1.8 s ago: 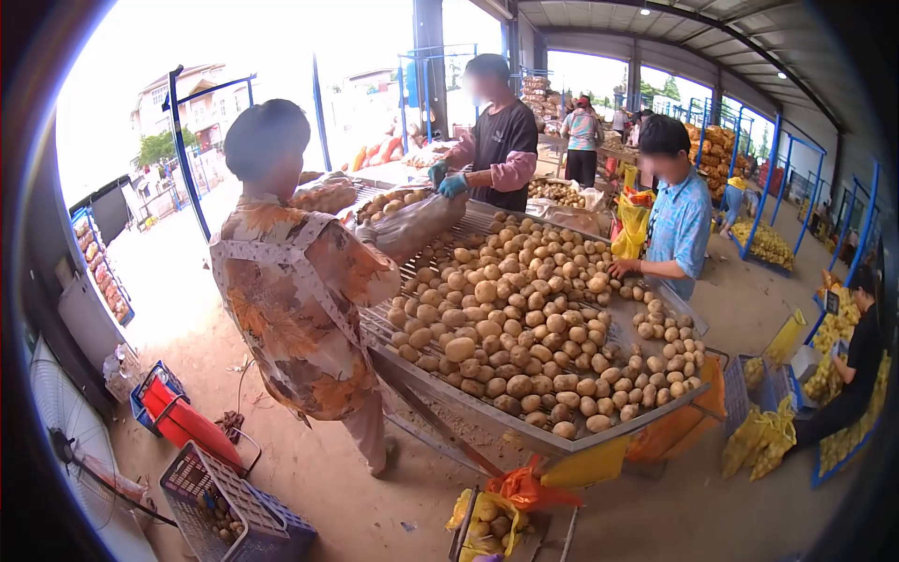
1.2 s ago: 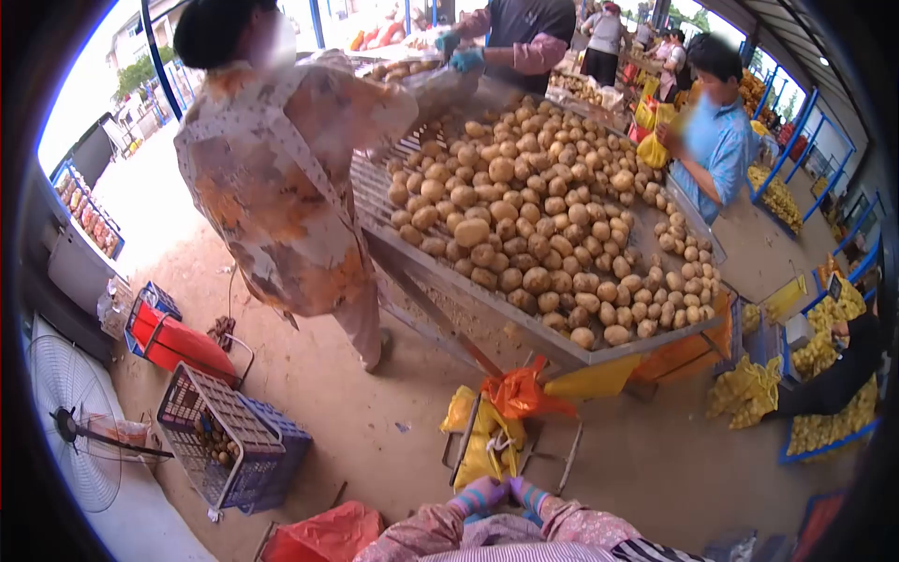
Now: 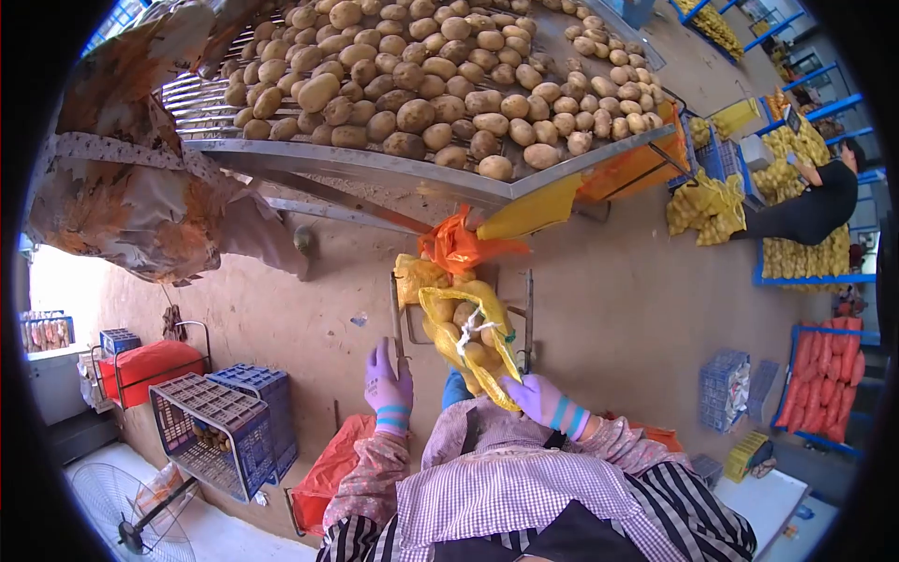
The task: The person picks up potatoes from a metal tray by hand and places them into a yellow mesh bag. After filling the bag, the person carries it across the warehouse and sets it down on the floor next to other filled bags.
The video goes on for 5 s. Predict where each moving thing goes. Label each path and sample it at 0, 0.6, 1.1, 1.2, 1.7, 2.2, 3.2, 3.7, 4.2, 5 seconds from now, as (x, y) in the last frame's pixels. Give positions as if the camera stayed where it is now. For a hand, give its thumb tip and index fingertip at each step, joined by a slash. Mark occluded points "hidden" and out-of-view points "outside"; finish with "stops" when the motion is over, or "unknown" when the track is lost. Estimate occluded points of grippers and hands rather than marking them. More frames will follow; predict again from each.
filled yellow mesh bag of potatoes: (471, 337) (504, 401) (588, 388) (608, 381) (679, 356) (721, 309) (733, 253) (716, 218) (710, 209) (710, 209)
left hand: (402, 358)/(385, 345) (466, 392)/(459, 387) (580, 391)/(573, 380) (612, 386)/(604, 377) (711, 342)/(701, 341) (741, 285)/(737, 286) (757, 230)/(754, 230) (734, 203)/(731, 204) (706, 211)/(700, 213) (691, 318)/(682, 319)
right hand: (502, 381)/(505, 401) (548, 427)/(545, 440) (643, 421)/(627, 425) (661, 414)/(644, 419) (709, 381)/(695, 387) (760, 316)/(748, 324) (739, 269)/(731, 276) (717, 228)/(714, 235) (726, 257)/(723, 262) (736, 268)/(734, 268)

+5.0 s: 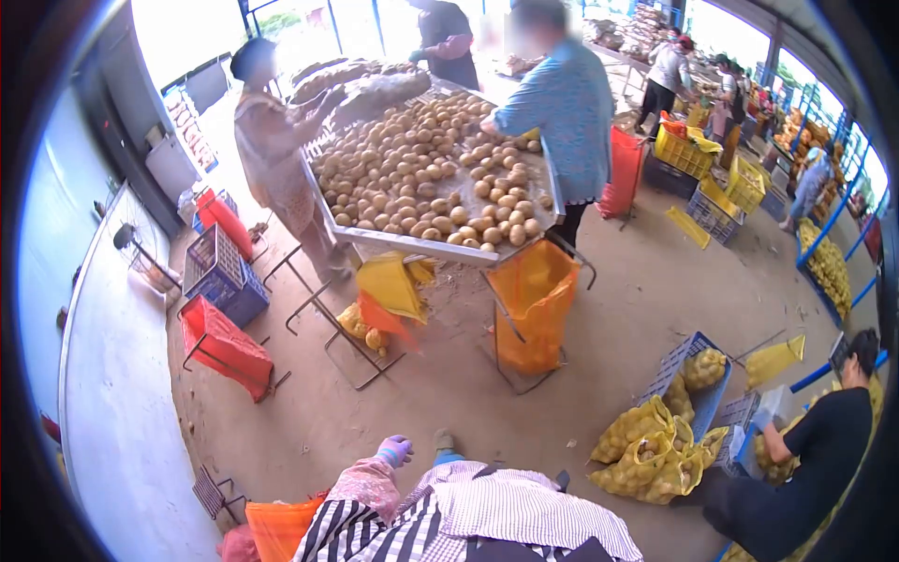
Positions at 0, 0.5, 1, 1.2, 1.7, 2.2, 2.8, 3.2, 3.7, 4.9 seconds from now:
yellow mesh bag with dark drawstring: hidden hidden hidden hidden hidden (377, 277) (363, 268) (278, 216) (274, 244) (262, 241)
left hand: (413, 442)/(413, 442) (326, 427)/(330, 429) (317, 395)/(320, 401) (305, 322)/(308, 329) (310, 295)/(313, 302) (302, 286)/(305, 293) (280, 314)/(286, 319) (276, 310)/(282, 314) (240, 268)/(250, 255) (246, 218)/(252, 212)
right hand: (581, 501)/(583, 501) (447, 343)/(451, 349) (390, 293)/(390, 301) (392, 277)/(396, 285) (389, 272)/(397, 276) (384, 281)/(387, 289) (358, 272)/(365, 281) (315, 191)/(307, 197) (312, 193)/(308, 199) (257, 208)/(260, 205)

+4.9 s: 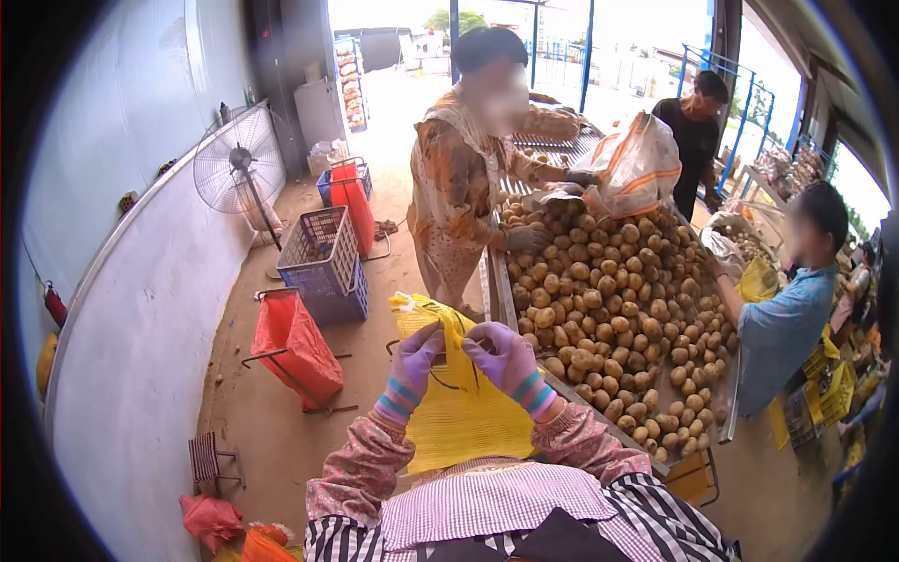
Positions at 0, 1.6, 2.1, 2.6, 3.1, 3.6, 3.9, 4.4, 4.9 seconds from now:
yellow mesh bag with dark drawstring: (457, 393) hidden hidden (303, 445) (336, 427) (423, 386) (436, 381) (436, 365) (437, 371)

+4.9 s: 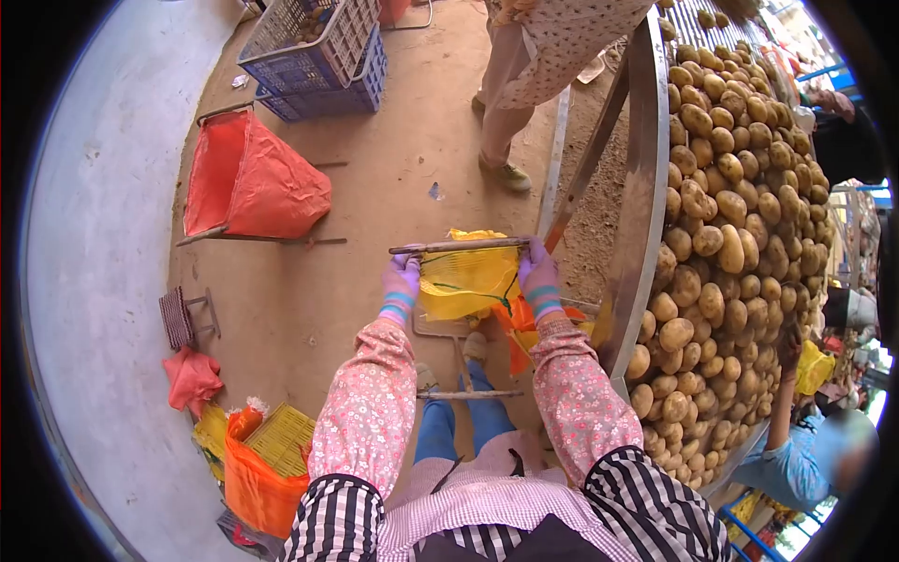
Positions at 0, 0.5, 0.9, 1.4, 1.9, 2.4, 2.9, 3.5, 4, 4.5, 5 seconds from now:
yellow mesh bag with dark drawstring: (468, 280) (469, 288) (466, 295) (470, 319) (474, 326) (468, 324) (473, 322) (504, 338) stops
left hand: (415, 255)/(417, 251) (417, 310)/(410, 299) (411, 314)/(406, 304) (418, 348)/(407, 344) (419, 352)/(414, 344) (416, 350)/(403, 337) (419, 342)/(405, 335) (399, 336)/(395, 328) (413, 332)/(406, 324) (389, 350)/(386, 341) (416, 346)/(415, 338)
right hand: (525, 253)/(522, 242) (525, 293)/(532, 279) (520, 304)/(531, 299) (523, 332)/(530, 338) (526, 340)/(519, 345) (513, 342)/(509, 349) (531, 372)/(530, 367) (632, 381)/(641, 368) (647, 409)/(658, 394) (643, 396)/(652, 380) (700, 440)/(712, 436)

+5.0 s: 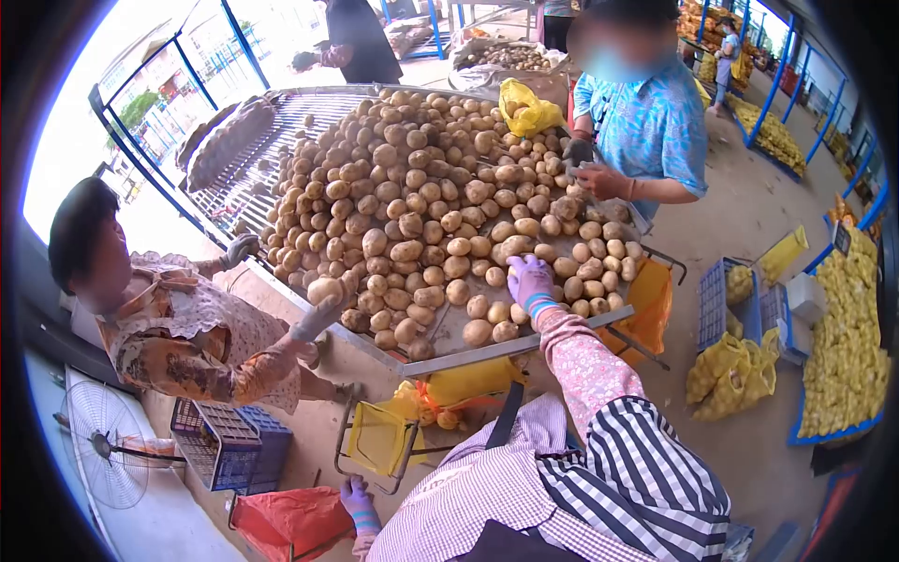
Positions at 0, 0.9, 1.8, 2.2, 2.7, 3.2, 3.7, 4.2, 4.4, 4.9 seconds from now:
pair of potatoes: hidden (589, 289) (589, 290) (588, 290) (589, 287) (588, 289) (462, 320) (366, 427) hidden hidden
handful of potatoes: hidden hidden (525, 228) (514, 224) (534, 274) (529, 262) (449, 357) (373, 450) hidden hidden
left hand: (355, 476)/(357, 475) (496, 276)/(479, 267) (546, 237)/(544, 222) (525, 213)/(521, 216) (550, 277)/(547, 261) (537, 251)/(539, 251) (420, 342)/(445, 326) (355, 448)/(369, 444) (363, 441)/(373, 439) (366, 370)/(366, 363)
right hand: (509, 277)/(511, 261) (579, 292)/(589, 272) (579, 292)/(585, 277) (578, 292)/(585, 280) (577, 295)/(585, 275) (577, 296)/(585, 274) (463, 344)/(455, 310) (389, 435)/(369, 422) (431, 387)/(418, 372) (551, 283)/(566, 260)

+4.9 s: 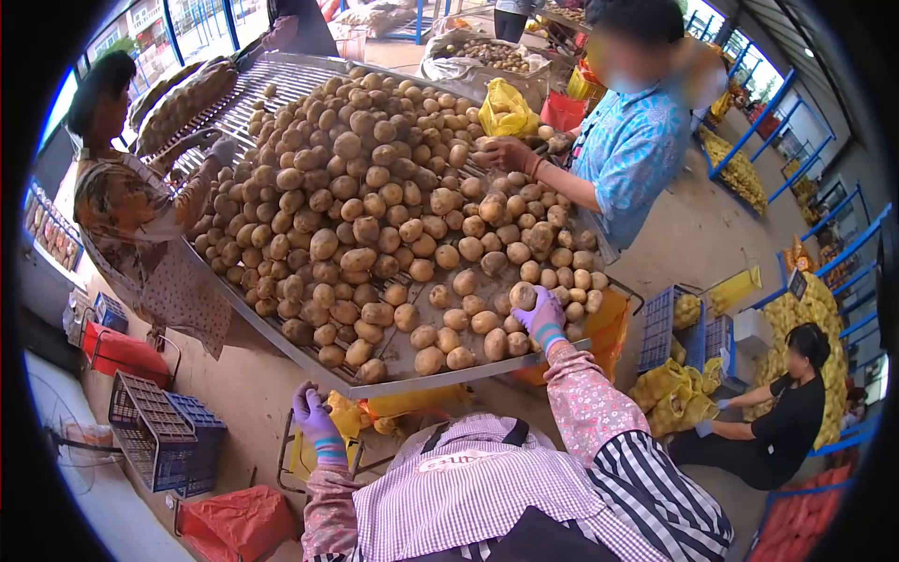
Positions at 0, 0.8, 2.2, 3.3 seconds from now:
round brown potato: (523, 295) (463, 108) hidden hidden
pair of pale potatoes: hidden hidden (489, 243) (437, 276)
left hand: (310, 391)/(310, 382) (379, 349)/(361, 336) (481, 346)/(475, 313) (405, 291)/(427, 284)
right hand: (513, 311)/(530, 288) (484, 128)/(479, 130) (484, 259)/(483, 241) (436, 277)/(429, 259)

